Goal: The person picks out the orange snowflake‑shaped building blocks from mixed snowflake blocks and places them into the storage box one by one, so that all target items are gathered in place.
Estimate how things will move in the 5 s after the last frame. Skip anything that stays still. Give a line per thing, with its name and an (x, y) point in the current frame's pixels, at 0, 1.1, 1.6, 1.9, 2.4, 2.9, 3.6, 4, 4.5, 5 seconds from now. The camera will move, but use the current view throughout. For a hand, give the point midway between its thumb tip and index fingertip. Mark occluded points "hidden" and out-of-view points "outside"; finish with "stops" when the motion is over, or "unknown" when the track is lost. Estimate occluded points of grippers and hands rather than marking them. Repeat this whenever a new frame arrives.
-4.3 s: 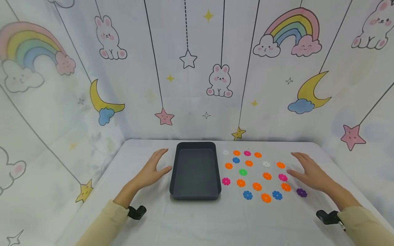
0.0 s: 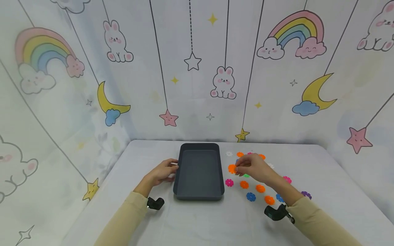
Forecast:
orange snowflake block: (233, 169) (209, 178) (197, 183) (191, 185) (185, 186) stops
right hand: (237, 169) (213, 178) (200, 183) (194, 185) (188, 187) (185, 187) (191, 185) (210, 182) (238, 173) (259, 158)

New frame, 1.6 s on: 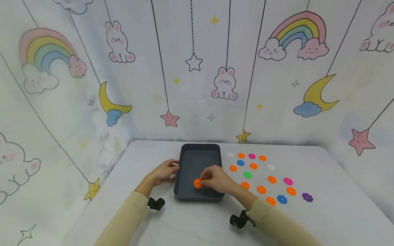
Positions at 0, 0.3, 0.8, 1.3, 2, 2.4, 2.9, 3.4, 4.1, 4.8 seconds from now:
orange snowflake block: (198, 183) (191, 186) (185, 187) stops
right hand: (201, 183) (195, 186) (188, 187) (186, 187) (192, 186) (211, 182) (239, 174) (260, 159) (266, 157) (266, 159)

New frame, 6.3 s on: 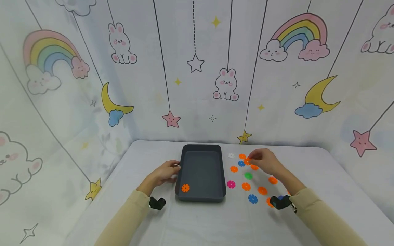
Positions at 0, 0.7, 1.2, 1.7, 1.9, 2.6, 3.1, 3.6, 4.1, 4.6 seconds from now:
orange snowflake block: (247, 161) (227, 166) (215, 174) (204, 179) (199, 181) (196, 185) stops
right hand: (250, 160) (230, 166) (218, 172) (206, 178) (202, 180) (197, 185) (197, 185) (203, 183) (229, 177) (262, 173)

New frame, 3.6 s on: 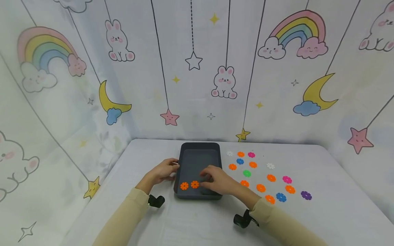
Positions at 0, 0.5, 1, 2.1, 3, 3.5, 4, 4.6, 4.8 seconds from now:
orange snowflake block: (271, 178) (271, 178) (271, 178) (271, 178) (272, 178) (267, 177) (244, 173) (218, 174) (212, 174)
right hand: (202, 181) (228, 175) (260, 171) (273, 180) (273, 180) (270, 177) (247, 172) (222, 173) (215, 173)

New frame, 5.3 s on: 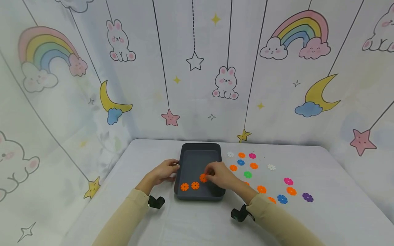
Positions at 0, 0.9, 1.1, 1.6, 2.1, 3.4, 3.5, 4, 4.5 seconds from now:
right hand: (206, 177) (205, 177) (205, 177) (207, 176) (228, 173) (296, 191) (296, 192) (294, 192) (287, 187)

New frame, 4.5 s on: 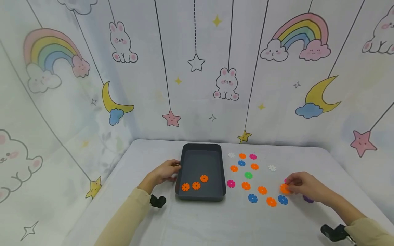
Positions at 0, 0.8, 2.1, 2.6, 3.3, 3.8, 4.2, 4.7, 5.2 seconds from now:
orange snowflake block: (285, 189) (241, 181) (200, 177) (192, 176) stops
right hand: (288, 188) (243, 180) (203, 176) (194, 175) (192, 176) (193, 176) (201, 174) (224, 170) (251, 162)

